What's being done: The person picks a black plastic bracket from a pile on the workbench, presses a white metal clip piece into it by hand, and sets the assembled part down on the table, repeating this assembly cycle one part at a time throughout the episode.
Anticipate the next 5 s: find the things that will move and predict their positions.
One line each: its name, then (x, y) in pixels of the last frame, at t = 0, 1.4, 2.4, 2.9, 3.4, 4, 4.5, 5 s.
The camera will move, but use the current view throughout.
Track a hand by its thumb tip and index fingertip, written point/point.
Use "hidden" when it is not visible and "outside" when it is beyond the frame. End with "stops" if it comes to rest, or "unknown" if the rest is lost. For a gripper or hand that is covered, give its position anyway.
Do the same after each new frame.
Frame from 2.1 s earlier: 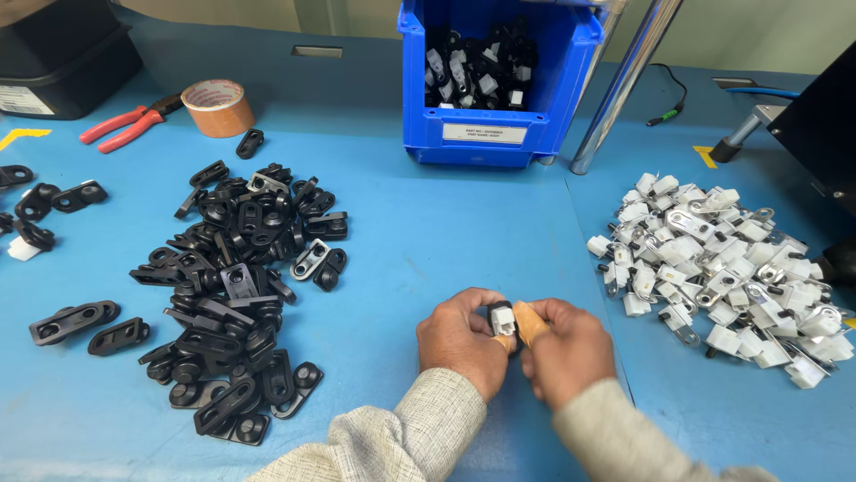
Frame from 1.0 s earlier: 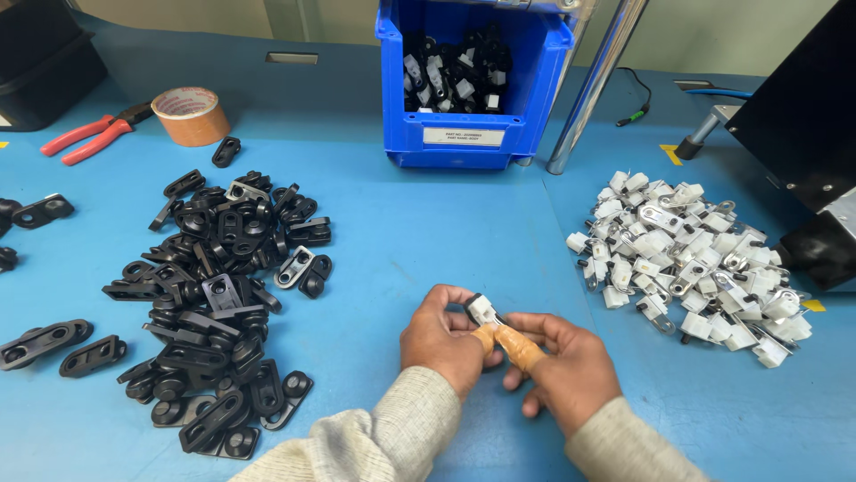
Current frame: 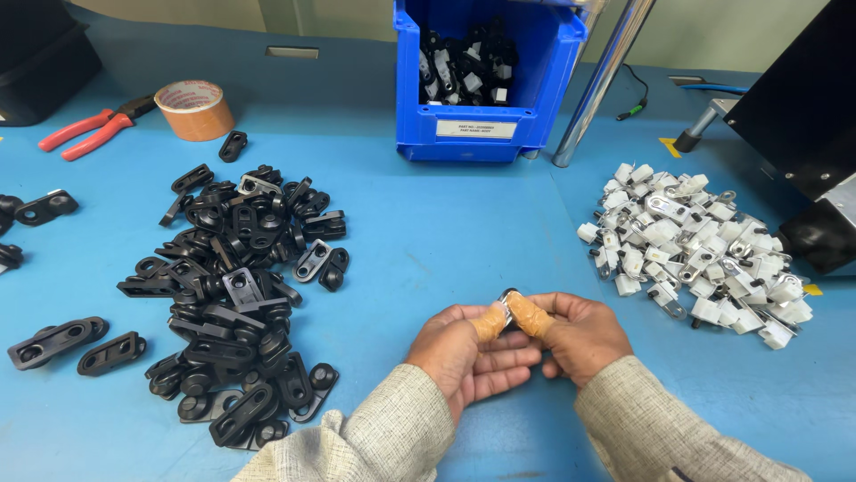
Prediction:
black plastic bracket: (510, 300) (515, 312) (510, 317) (510, 306) (512, 301) (514, 315) (499, 318) hidden
left hand: (492, 314)/(500, 316) (521, 320)/(509, 324) (519, 323)/(508, 327) (520, 315)/(507, 319) (516, 304)/(504, 319) (527, 334)/(507, 308) (467, 332)/(459, 298) (383, 285)/(378, 260)
right hand: (518, 307)/(518, 314) (533, 299)/(526, 301) (534, 311)/(529, 315) (538, 316)/(530, 315) (525, 353)/(516, 331) (551, 315)/(536, 300) (526, 300)/(511, 301) (572, 242)/(574, 212)

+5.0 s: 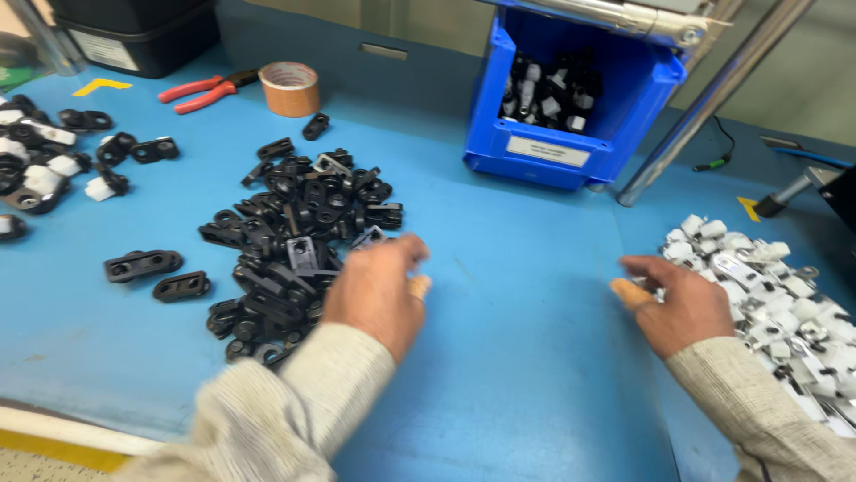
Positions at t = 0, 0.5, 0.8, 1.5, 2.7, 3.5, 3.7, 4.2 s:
black plastic bracket: (393, 253) (404, 252) (496, 344) (495, 343) (538, 341) (531, 339) (528, 340) (518, 343)
white metal clip: hidden hidden hidden (585, 322) (560, 334) (539, 332) (538, 336) (528, 346)
left hand: (421, 281)/(421, 256) (395, 268)/(400, 234) (474, 343)/(504, 333) (481, 353)/(488, 330) (521, 336)/(508, 323) (515, 337)/(494, 345) (519, 341)/(499, 354) (506, 326)/(501, 354)
right hand: (618, 283)/(626, 252) (635, 297)/(645, 263) (652, 287)/(659, 261) (567, 337)/(576, 306) (554, 348)/(565, 322) (543, 353)/(548, 318) (545, 360)/(550, 323) (548, 365)/(536, 329)

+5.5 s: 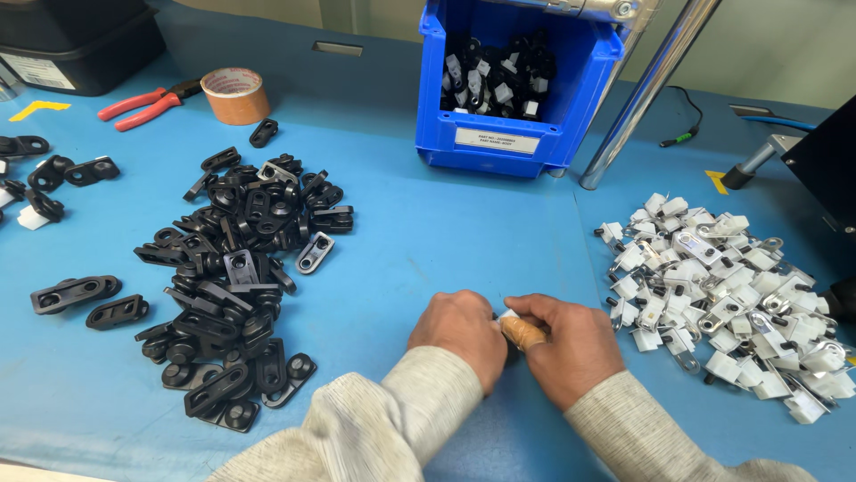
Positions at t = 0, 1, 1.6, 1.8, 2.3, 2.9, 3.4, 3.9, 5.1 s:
black plastic bracket: (506, 343) (503, 325) (494, 333) (482, 329) (490, 345) (484, 336) (487, 336) (489, 332) (495, 307)
white metal clip: (507, 319) (515, 326) (506, 328) (489, 326) (485, 338) (489, 339) (489, 338) (490, 335) (495, 308)
left hand: (495, 319)/(483, 331) (511, 355)/(488, 311) (516, 367)/(499, 310) (498, 345)/(486, 307) (498, 364)/(500, 316) (502, 355)/(491, 326) (495, 350)/(487, 322) (497, 348)/(484, 325) (492, 320)/(492, 319)
right hand: (513, 327)/(511, 303) (530, 323)/(525, 312) (522, 335)/(517, 317) (519, 325)/(509, 322) (505, 345)/(506, 344) (524, 365)/(508, 331) (516, 350)/(508, 349) (529, 361)/(510, 346) (519, 338)/(509, 325)

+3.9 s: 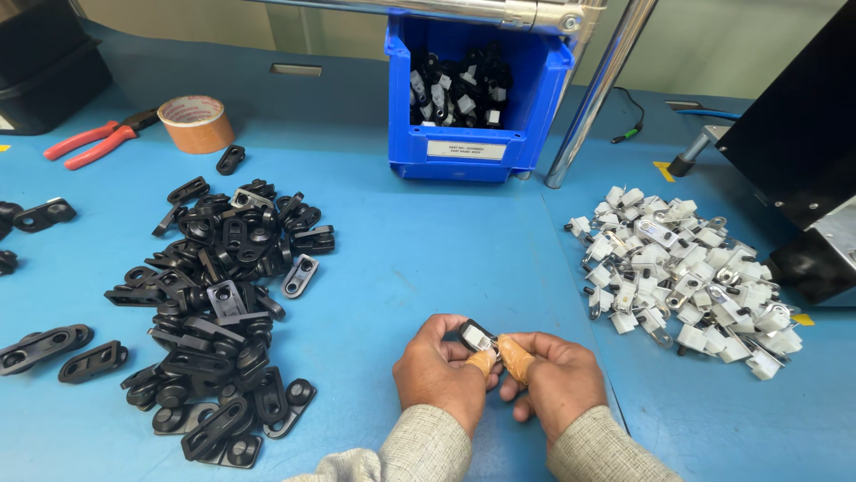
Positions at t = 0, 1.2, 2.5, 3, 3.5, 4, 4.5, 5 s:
black plastic bracket: (476, 336) (480, 310) (473, 335) (454, 332) (440, 323) (448, 327) (457, 229) hidden
white metal clip: (477, 339) (480, 311) (478, 338) (459, 332) (441, 323) (452, 321) (466, 226) hidden
left hand: (487, 350)/(471, 330) (479, 324)/(478, 323) (493, 347)/(472, 350) (472, 338)/(458, 344) (442, 324)/(438, 341) (468, 349)/(427, 314) (449, 374)/(436, 356) (300, 274)/(297, 246)
right hand: (518, 359)/(498, 347) (506, 337)/(494, 327) (484, 303)/(480, 320) (472, 307)/(467, 315) (474, 357)/(450, 330) (474, 323)/(457, 306) (485, 214)/(471, 199) (527, 349)/(523, 332)

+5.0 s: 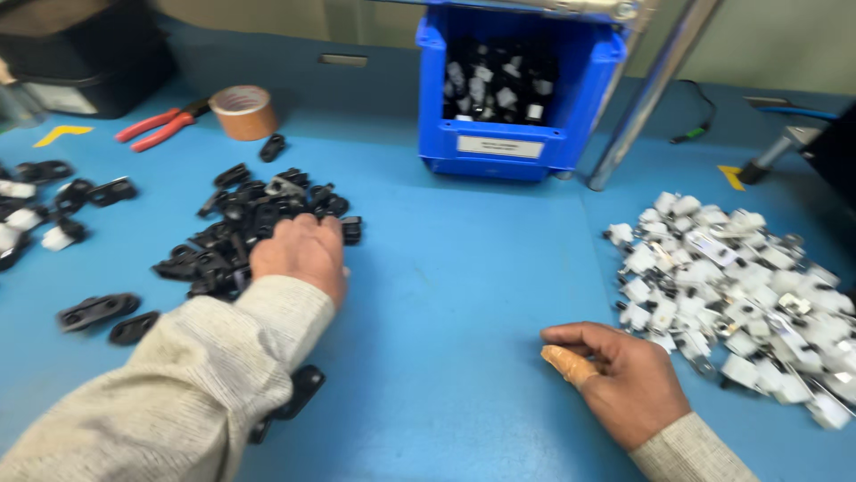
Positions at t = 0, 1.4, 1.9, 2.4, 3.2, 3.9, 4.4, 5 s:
black plastic bracket: hidden (410, 282) (480, 345) (505, 358) (505, 359) (503, 357) (499, 355) (485, 347)
white metal clip: (619, 233) (548, 276) (526, 297) (504, 325) (519, 323) (502, 328) (495, 337) (495, 333)
left hand: (332, 260)/(331, 233) (414, 267)/(396, 255) (467, 322)/(455, 329) (482, 346)/(464, 339) (489, 342)/(469, 346) (473, 335)/(473, 345) (477, 320)/(473, 335) (463, 332)/(473, 344)
right hand: (552, 356)/(550, 338) (541, 291)/(550, 258) (522, 311)/(534, 289) (503, 341)/(507, 301) (523, 338)/(517, 296) (517, 347)/(508, 311) (520, 349)/(497, 324) (507, 345)/(499, 313)

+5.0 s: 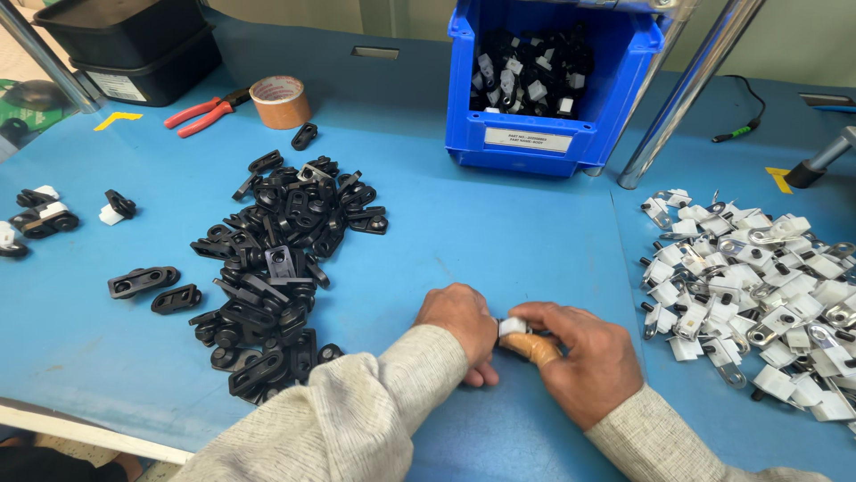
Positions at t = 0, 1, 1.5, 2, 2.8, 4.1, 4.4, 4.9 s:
black plastic bracket: (500, 337) (508, 338) (498, 313) (503, 318) (494, 321) (488, 323) (492, 327) (510, 304)
white metal clip: (512, 327) (515, 311) (510, 303) (513, 309) (499, 325) (492, 326) (494, 329) (508, 306)
left hand: (481, 325)/(491, 337) (503, 322)/(493, 337) (503, 328)/(482, 318) (507, 338)/(499, 309) (514, 345)/(508, 310) (504, 340)/(497, 320) (515, 341)/(500, 322) (499, 319)/(503, 320)
right hand: (525, 341)/(518, 308) (519, 315)/(508, 298) (511, 313)/(511, 289) (520, 310)/(519, 300) (519, 326)/(512, 330) (519, 333)/(514, 332) (516, 322)/(511, 330) (542, 298)/(526, 312)

